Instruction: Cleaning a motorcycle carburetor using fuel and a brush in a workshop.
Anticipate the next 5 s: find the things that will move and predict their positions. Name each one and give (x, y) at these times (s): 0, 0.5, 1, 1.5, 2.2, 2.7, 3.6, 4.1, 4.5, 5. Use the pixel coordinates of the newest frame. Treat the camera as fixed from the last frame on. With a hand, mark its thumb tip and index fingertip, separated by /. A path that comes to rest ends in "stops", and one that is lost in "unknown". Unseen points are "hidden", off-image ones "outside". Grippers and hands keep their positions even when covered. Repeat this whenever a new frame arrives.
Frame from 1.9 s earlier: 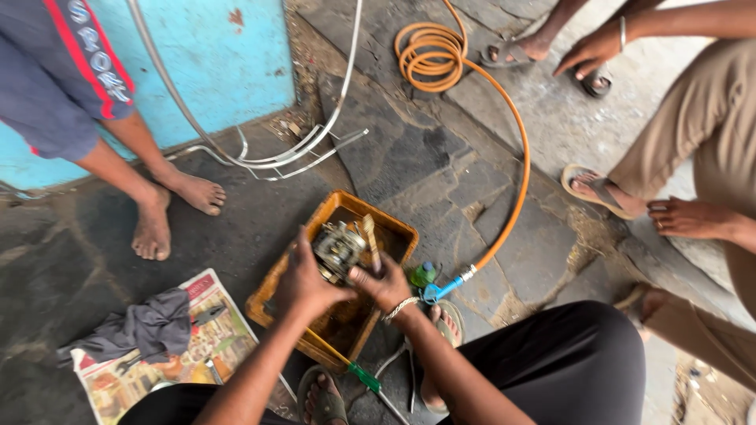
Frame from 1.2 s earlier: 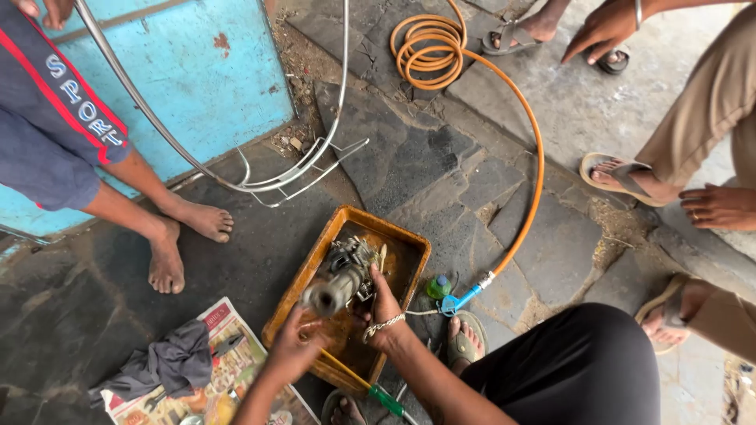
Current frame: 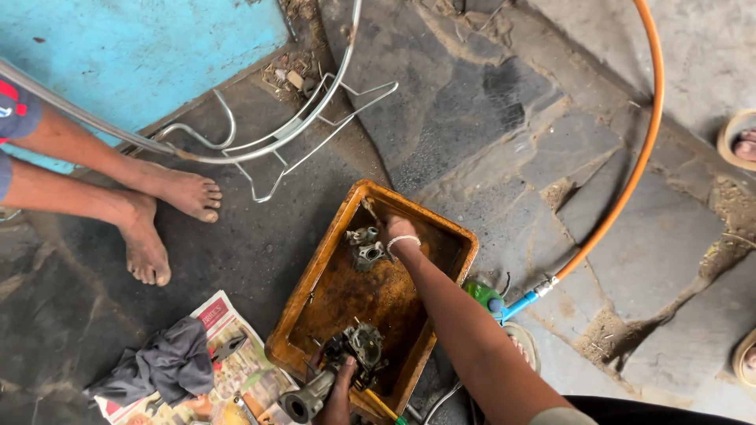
metal carburetor with intake pipe: (345, 360) (310, 320) (302, 344) (283, 355) (295, 363) (297, 353) (283, 340) (291, 352) (285, 349) (294, 368)
toothbrush: (376, 217) (397, 215) (340, 366) (328, 393) (336, 390) (346, 406) (341, 386) (350, 395) (367, 409) (358, 412)
left hand: (347, 357)/(324, 350) (278, 324)/(283, 319) (316, 340)/(289, 314) (296, 351)/(273, 325) (297, 357)/(275, 330) (303, 351)/(281, 324) (264, 339)/(251, 327) (271, 351)/(268, 335) (258, 345)/(251, 332) (268, 363)/(258, 346)
right hand: (379, 221)/(390, 222) (401, 226)/(408, 223) (353, 399)/(359, 388) (339, 411)/(351, 409) (344, 410)/(356, 405) (353, 424)/(366, 419) (360, 405)/(366, 389) (384, 398)/(397, 386) (392, 422)/(407, 397) (386, 423)/(410, 402)

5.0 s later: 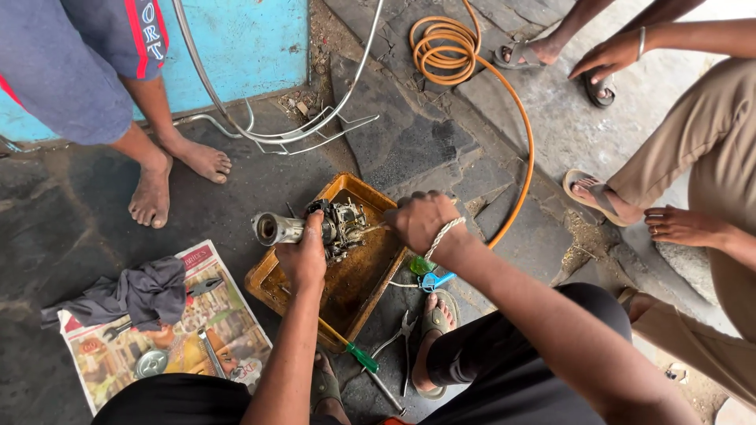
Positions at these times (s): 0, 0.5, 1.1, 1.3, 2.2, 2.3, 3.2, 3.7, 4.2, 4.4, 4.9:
metal carburetor with intake pipe: (324, 227) (324, 228) (323, 224) (322, 225) (324, 231) (324, 231) (313, 231) (307, 298) (325, 290) (322, 292) (334, 265)
toothbrush: (374, 228) (370, 239) (363, 243) (362, 245) (357, 249) (371, 252) (401, 228) (379, 240) (361, 243) (357, 224) (396, 257)
left hand: (313, 211)/(299, 213) (319, 215)/(312, 218) (324, 212)/(317, 212) (327, 215)/(315, 215) (319, 219)/(301, 220) (315, 220)/(298, 223) (281, 223)/(301, 216) (288, 285)/(274, 296) (297, 279)/(310, 272) (284, 282)/(293, 278) (304, 243)/(318, 237)
right hand: (393, 227)/(405, 223) (393, 228)/(402, 232) (391, 241)/(395, 246) (381, 257)/(384, 256) (378, 254)/(379, 258) (383, 257)/(391, 259) (406, 242)/(405, 235) (383, 253)/(388, 256) (360, 241)/(362, 242) (366, 231)/(371, 234) (412, 250)/(423, 258)

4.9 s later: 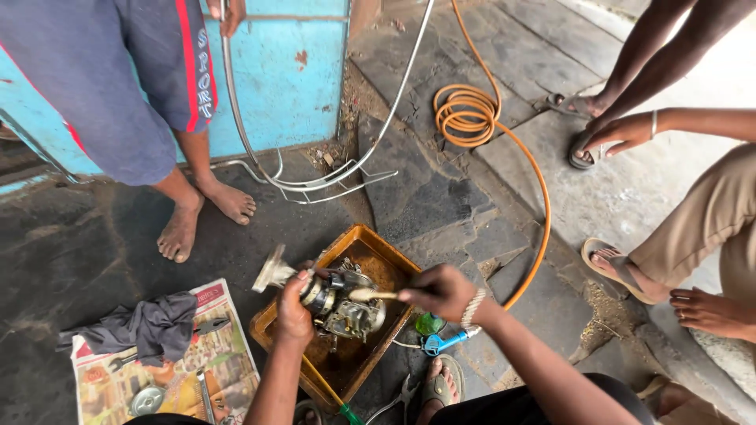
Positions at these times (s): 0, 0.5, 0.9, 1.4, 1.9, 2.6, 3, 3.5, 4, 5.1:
metal carburetor with intake pipe: (331, 299) (328, 303) (314, 279) (307, 281) (279, 308) (325, 313) (343, 301) (351, 319) (357, 316) (367, 318)
toothbrush: (385, 295) (379, 305) (346, 302) (326, 315) (343, 357) (357, 386) stops
green plastic bottle: (430, 322) (430, 322) (430, 322) (430, 322) (430, 322) (434, 303) (415, 273) (418, 309) (446, 285) (418, 299)
left hand: (305, 274)/(319, 269) (308, 285)/(301, 265) (314, 273)/(301, 269) (300, 274)/(284, 273) (259, 290)/(244, 303) (302, 294)/(295, 298) (318, 281)/(306, 281) (330, 295)/(330, 287) (378, 316)/(364, 303) (371, 340)/(368, 316)
right hand: (405, 290)/(417, 299) (395, 295)/(413, 296) (370, 311)/(379, 320) (337, 323)/(342, 328) (357, 372)/(362, 366) (432, 309)/(437, 316) (406, 290)/(414, 265) (388, 316)/(401, 295) (416, 293)/(429, 273) (408, 316)/(411, 306)

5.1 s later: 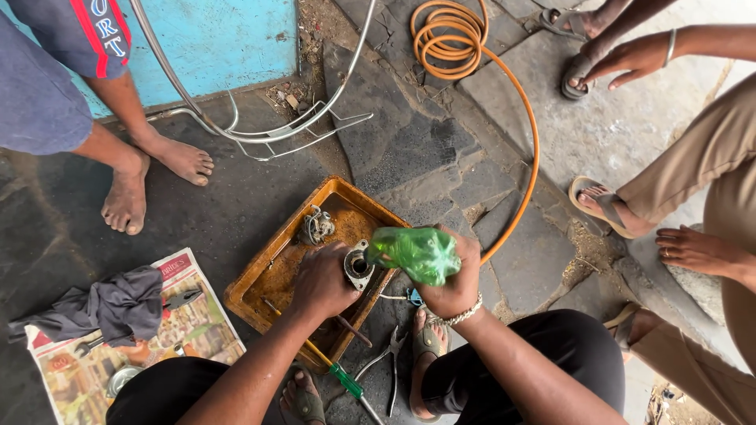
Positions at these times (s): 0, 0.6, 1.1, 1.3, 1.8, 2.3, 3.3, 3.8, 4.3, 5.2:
metal carburetor with intake pipe: (356, 264) (357, 267) (356, 264) (352, 266) (339, 264) (338, 266) (339, 268) (321, 255) (324, 290) (314, 278)
green plastic bottle: (413, 253) (407, 262) (419, 248) (418, 249) (449, 271) (444, 259) (415, 247) (428, 237) (403, 282) (381, 279)
left hand: (361, 286)/(357, 263) (367, 279)/(357, 271) (362, 283)/(357, 267) (362, 278)/(354, 253) (351, 275)/(345, 251) (348, 266)/(340, 248) (350, 269)/(336, 253) (347, 263)/(333, 250) (285, 263)/(302, 257) (282, 259)/(289, 258)
right hand: (401, 266)/(404, 255) (389, 270)/(397, 258) (398, 266)/(410, 246) (398, 265)/(418, 236) (427, 301)/(441, 265) (405, 297)/(426, 267) (388, 274)/(406, 232) (400, 262)/(422, 225) (371, 290)/(384, 255) (370, 277)/(380, 253)

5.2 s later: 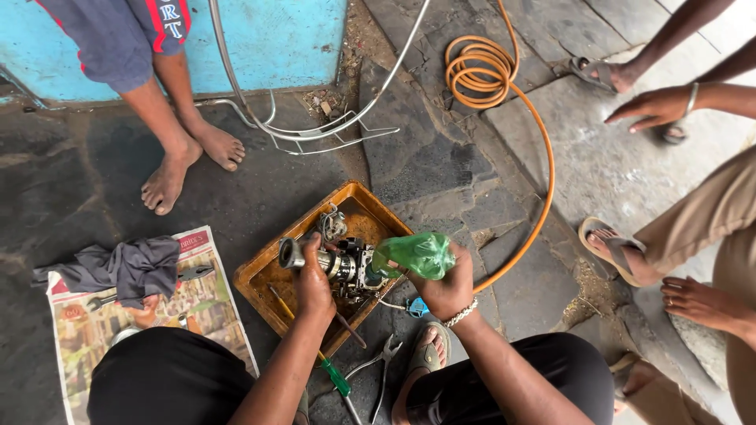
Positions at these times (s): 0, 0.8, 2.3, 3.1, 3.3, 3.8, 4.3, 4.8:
metal carburetor with intake pipe: (340, 263) (330, 266) (330, 263) (329, 262) (329, 262) (325, 260) (329, 258) (340, 240)
green plastic bottle: (413, 256) (411, 248) (434, 248) (419, 247) (416, 245) (411, 247) (411, 244) (429, 221)
left hand: (316, 240)/(320, 242) (300, 239)/(295, 245) (300, 240)/(315, 235) (302, 241)/(315, 239) (300, 242)/(312, 241) (297, 244)/(307, 241) (307, 245)/(304, 245) (362, 244)/(343, 234)
right hand: (397, 263)/(409, 243) (393, 259)/(407, 239) (412, 254)/(428, 235) (400, 257)/(414, 239) (395, 253)/(409, 237) (391, 255)/(406, 237) (390, 251)/(405, 233) (417, 227)/(434, 203)

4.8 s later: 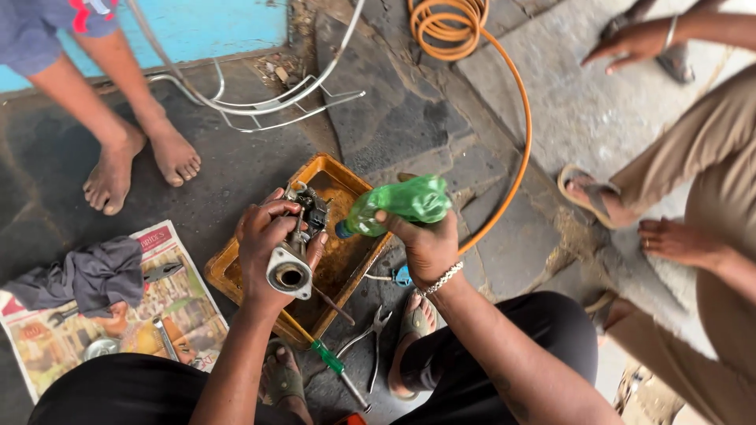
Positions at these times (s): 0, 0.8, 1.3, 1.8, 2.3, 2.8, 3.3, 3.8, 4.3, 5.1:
metal carburetor with intake pipe: (298, 234) (286, 227) (287, 232) (285, 231) (285, 231) (285, 231) (284, 231) (277, 227) (294, 224) (287, 218)
green plastic bottle: (398, 204) (391, 208) (391, 200) (384, 199) (389, 194) (393, 189) (392, 190) (392, 202) (398, 199) (404, 203)
left hand: (324, 236)/(300, 226) (274, 216)/(259, 212) (268, 219)/(258, 220) (268, 219)/(259, 221) (267, 219)/(257, 221) (266, 220)/(259, 221) (267, 219)/(260, 221) (269, 218)/(257, 214) (282, 220)/(274, 226) (305, 209)/(288, 211)
right hand: (384, 214)/(402, 182) (371, 221)/(384, 199) (368, 211)/(382, 195) (364, 210)/(376, 191) (366, 204)/(380, 184) (371, 198)/(388, 178) (370, 200)/(384, 180) (369, 212)/(390, 190) (374, 212)/(397, 188) (385, 211)/(406, 191)

